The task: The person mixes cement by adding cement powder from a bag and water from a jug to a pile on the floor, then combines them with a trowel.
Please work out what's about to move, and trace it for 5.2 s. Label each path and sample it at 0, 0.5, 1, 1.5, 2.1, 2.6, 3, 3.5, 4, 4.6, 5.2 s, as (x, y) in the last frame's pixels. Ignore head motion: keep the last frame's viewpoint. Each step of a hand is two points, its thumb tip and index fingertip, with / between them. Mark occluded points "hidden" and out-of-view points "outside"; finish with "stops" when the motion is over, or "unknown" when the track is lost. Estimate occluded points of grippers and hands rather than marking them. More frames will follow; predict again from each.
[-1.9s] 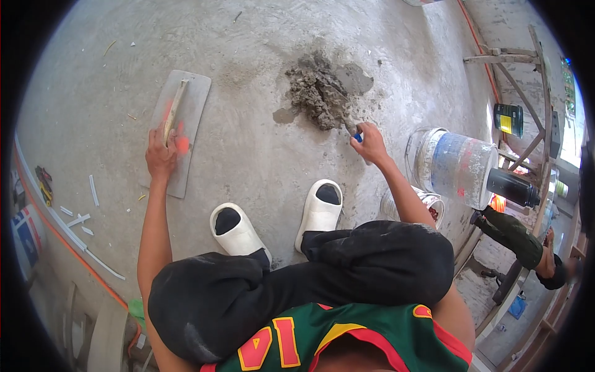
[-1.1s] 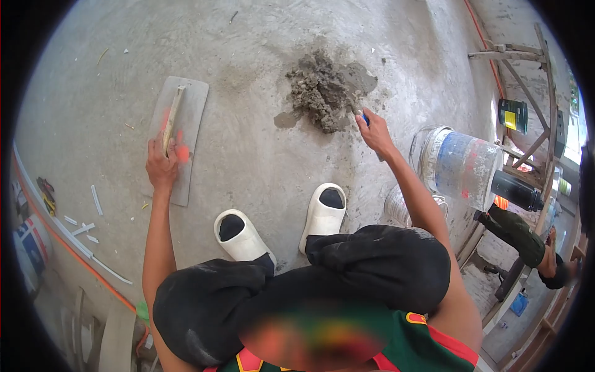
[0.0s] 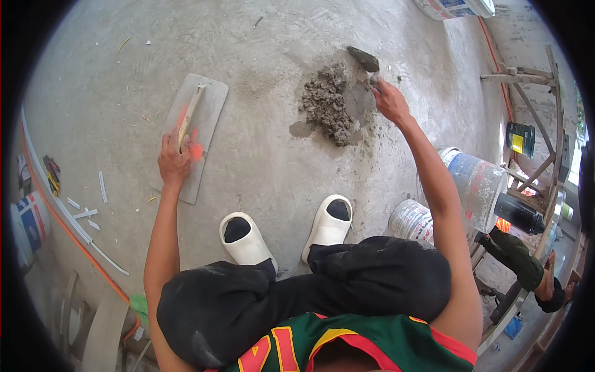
blue-handled pointed trowel: (371, 76) (383, 105) (365, 152) (370, 125) (370, 130) (361, 111) (365, 134) (324, 129) (279, 132) (273, 123) (361, 62)
right hand: (374, 90)/(378, 83) (392, 123)/(393, 109) (375, 158)/(379, 147) (375, 118)/(379, 132) (373, 136)/(384, 134) (366, 117)/(379, 118) (369, 143)/(377, 136) (326, 110)/(319, 119) (280, 128)/(279, 141) (278, 113)/(274, 125) (369, 76)/(373, 70)

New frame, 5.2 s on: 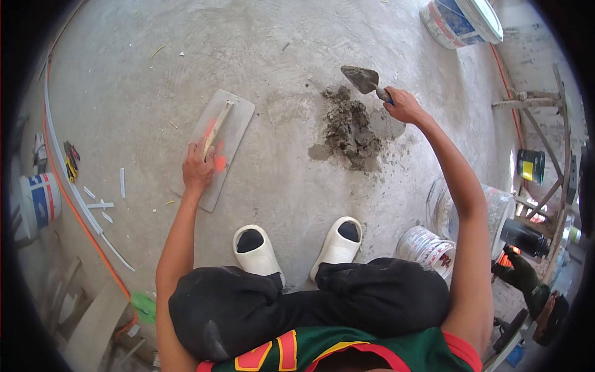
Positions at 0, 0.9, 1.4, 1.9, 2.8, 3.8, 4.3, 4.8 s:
blue-handled pointed trowel: (377, 89) (378, 144) (388, 155) stops
small white bucket with red print: (426, 252) (426, 252) (426, 252) (431, 256) (437, 237) (394, 203) (427, 216) (406, 208)
right hand: (384, 103)/(388, 97) (382, 155)/(389, 152) (395, 174)/(400, 151) (441, 278)/(440, 280) (463, 218)/(457, 197) (442, 168)/(429, 158) (465, 214)/(465, 181) (444, 187)/(434, 172)

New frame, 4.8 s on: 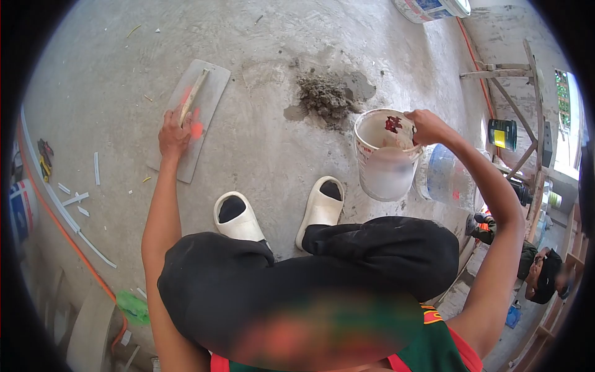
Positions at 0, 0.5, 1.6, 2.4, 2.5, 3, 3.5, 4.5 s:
blue-handled pointed trowel: (353, 109) (353, 109) (353, 109) (353, 109) (353, 109) (353, 109) (367, 109) (333, 116)
small white bucket with red print: (387, 153) (393, 145) (390, 182) stops
black drinking bottle: (519, 191) (519, 191) hidden (87, 260) (91, 261) (101, 257) stops
left hand: (189, 113)/(181, 105) (189, 113)/(182, 106) (229, 101)/(214, 86) (109, 225)/(86, 238) (99, 241)/(89, 255) (105, 243)/(100, 258) (185, 128)/(175, 115) (185, 124)/(180, 110)
right hand: (420, 134)/(409, 121) (433, 154)/(430, 130) (441, 119)/(451, 112) (320, 121)/(293, 86) (345, 105)/(329, 74) (391, 120)/(392, 109) (371, 128)/(377, 127) (336, 135)/(340, 117)

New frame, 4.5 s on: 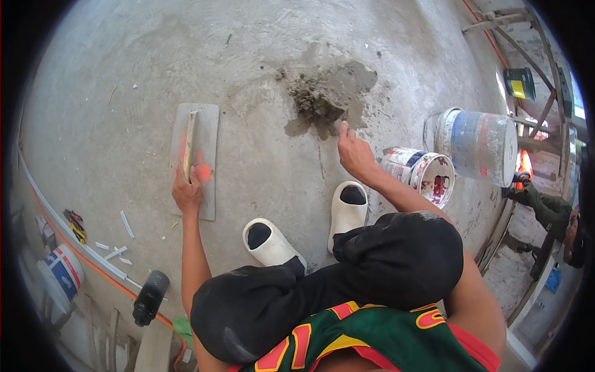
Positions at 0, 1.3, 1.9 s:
blue-handled pointed trowel: (338, 121) (305, 64) (349, 111)
right hand: (345, 143)/(345, 122) (323, 60)/(319, 58) (367, 118)/(368, 116)

